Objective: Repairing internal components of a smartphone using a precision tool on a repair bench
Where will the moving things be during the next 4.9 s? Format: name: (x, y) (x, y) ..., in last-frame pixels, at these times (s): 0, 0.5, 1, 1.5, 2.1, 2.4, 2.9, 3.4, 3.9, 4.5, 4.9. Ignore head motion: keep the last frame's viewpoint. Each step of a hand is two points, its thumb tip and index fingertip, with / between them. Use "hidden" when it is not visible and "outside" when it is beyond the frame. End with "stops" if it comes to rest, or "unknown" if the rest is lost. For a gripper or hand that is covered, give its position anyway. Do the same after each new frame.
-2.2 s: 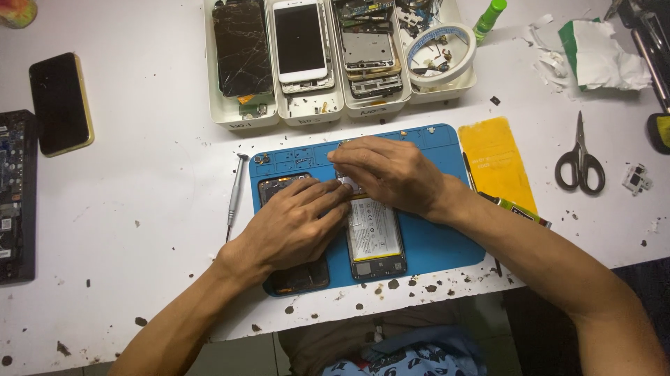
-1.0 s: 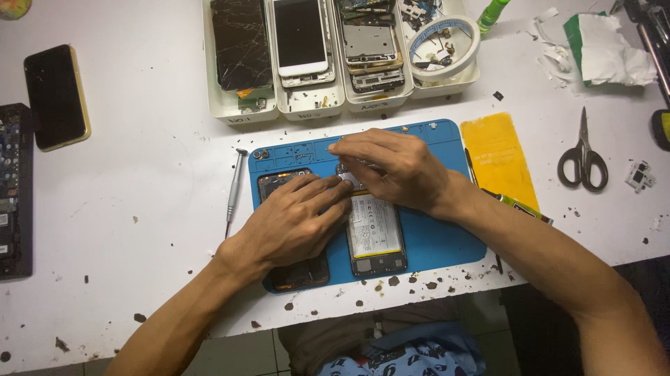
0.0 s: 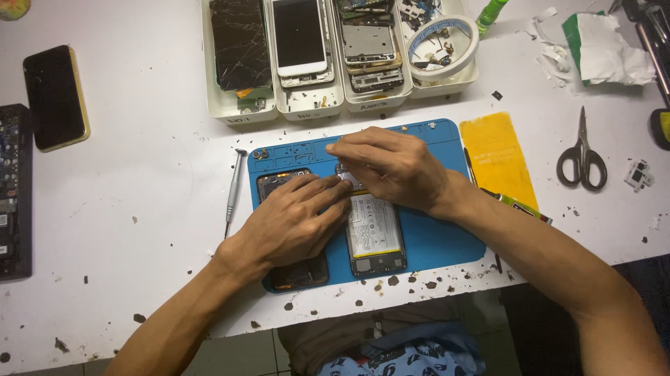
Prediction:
left hand: (344, 214)/(353, 202) (344, 213)/(353, 203) (345, 214)/(352, 202) (346, 214)/(349, 205) (347, 213)/(349, 205) (346, 214)/(348, 205) (346, 214)/(349, 205) (347, 214)/(350, 205) (318, 179)/(320, 176) (321, 194)/(333, 188) (319, 193)/(334, 184)
right hand: (345, 155)/(326, 153) (347, 155)/(329, 152) (344, 157)/(327, 149) (342, 157)/(329, 152) (342, 157)/(326, 153) (342, 156)/(325, 151) (343, 155)/(325, 151) (344, 156)/(329, 152) (345, 154)/(332, 149) (347, 151)/(334, 149) (353, 145)/(338, 143)

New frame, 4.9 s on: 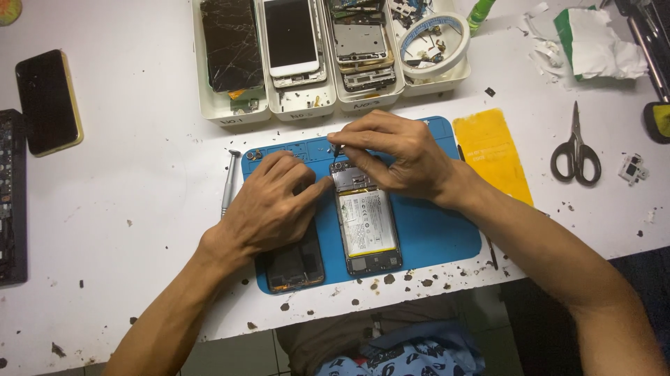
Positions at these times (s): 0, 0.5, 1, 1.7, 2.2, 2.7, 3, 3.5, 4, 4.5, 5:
small dark precision screwdriver: (336, 149) (335, 154) (335, 155) (333, 158) (334, 158) (335, 157) (334, 155) (333, 157) (333, 163) (335, 156) (336, 154)
right hand: (345, 144)/(330, 142) (341, 150)/(325, 149) (340, 153)/(325, 151) (339, 154)/(323, 153) (340, 154)/(323, 153) (345, 150)/(326, 149) (350, 146)/(327, 148) (344, 153)/(323, 151) (336, 157)/(322, 156) (340, 153)/(326, 152) (340, 150)/(326, 149)

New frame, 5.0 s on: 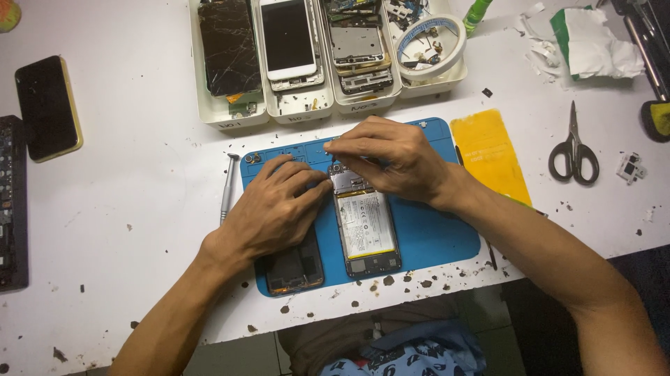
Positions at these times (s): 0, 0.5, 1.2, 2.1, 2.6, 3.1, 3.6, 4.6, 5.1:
right hand: (337, 152)/(323, 151) (349, 138)/(334, 139) (336, 141)/(328, 140) (337, 154)/(331, 145) (330, 161)/(319, 159) stops

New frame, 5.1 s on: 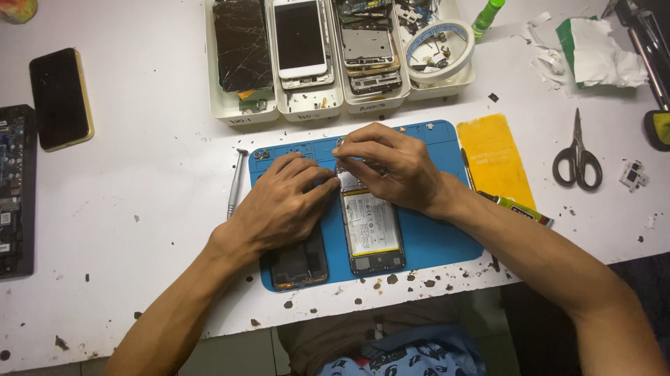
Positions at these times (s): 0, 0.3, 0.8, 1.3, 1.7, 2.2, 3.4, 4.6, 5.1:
left hand: (328, 195)/(337, 184) (326, 195)/(336, 185) (326, 195)/(337, 185) (281, 163)/(289, 147) (268, 217)/(306, 202) (278, 230)/(295, 218) (272, 167)/(280, 161) (277, 172)/(284, 168) (279, 173)/(284, 169)

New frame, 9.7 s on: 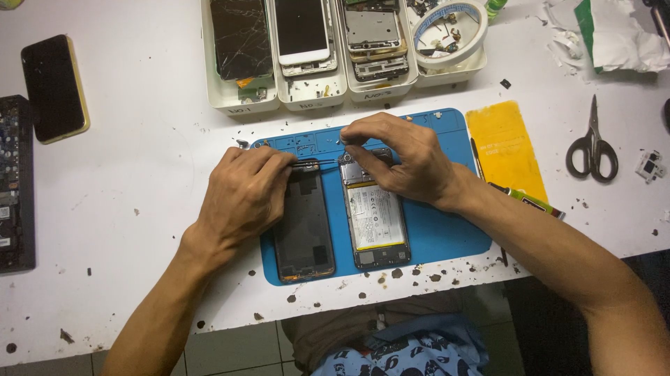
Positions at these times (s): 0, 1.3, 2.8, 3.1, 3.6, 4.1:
small dark precision screwdriver: (344, 143) (343, 139) (342, 142) (343, 141) (331, 153) (307, 152)
black tweezers: (296, 162) (242, 151) stops
left hand: (286, 165)/(293, 160) (227, 151)/(231, 149) (222, 158)/(236, 146) (221, 158)/(236, 146) (230, 157)/(239, 148) (229, 158)/(240, 147)
right hand: (352, 147)/(342, 133) (353, 144)/(347, 128) (351, 154)/(349, 137) (350, 153)/(348, 137) (337, 164)/(336, 151) (315, 163)/(314, 151)

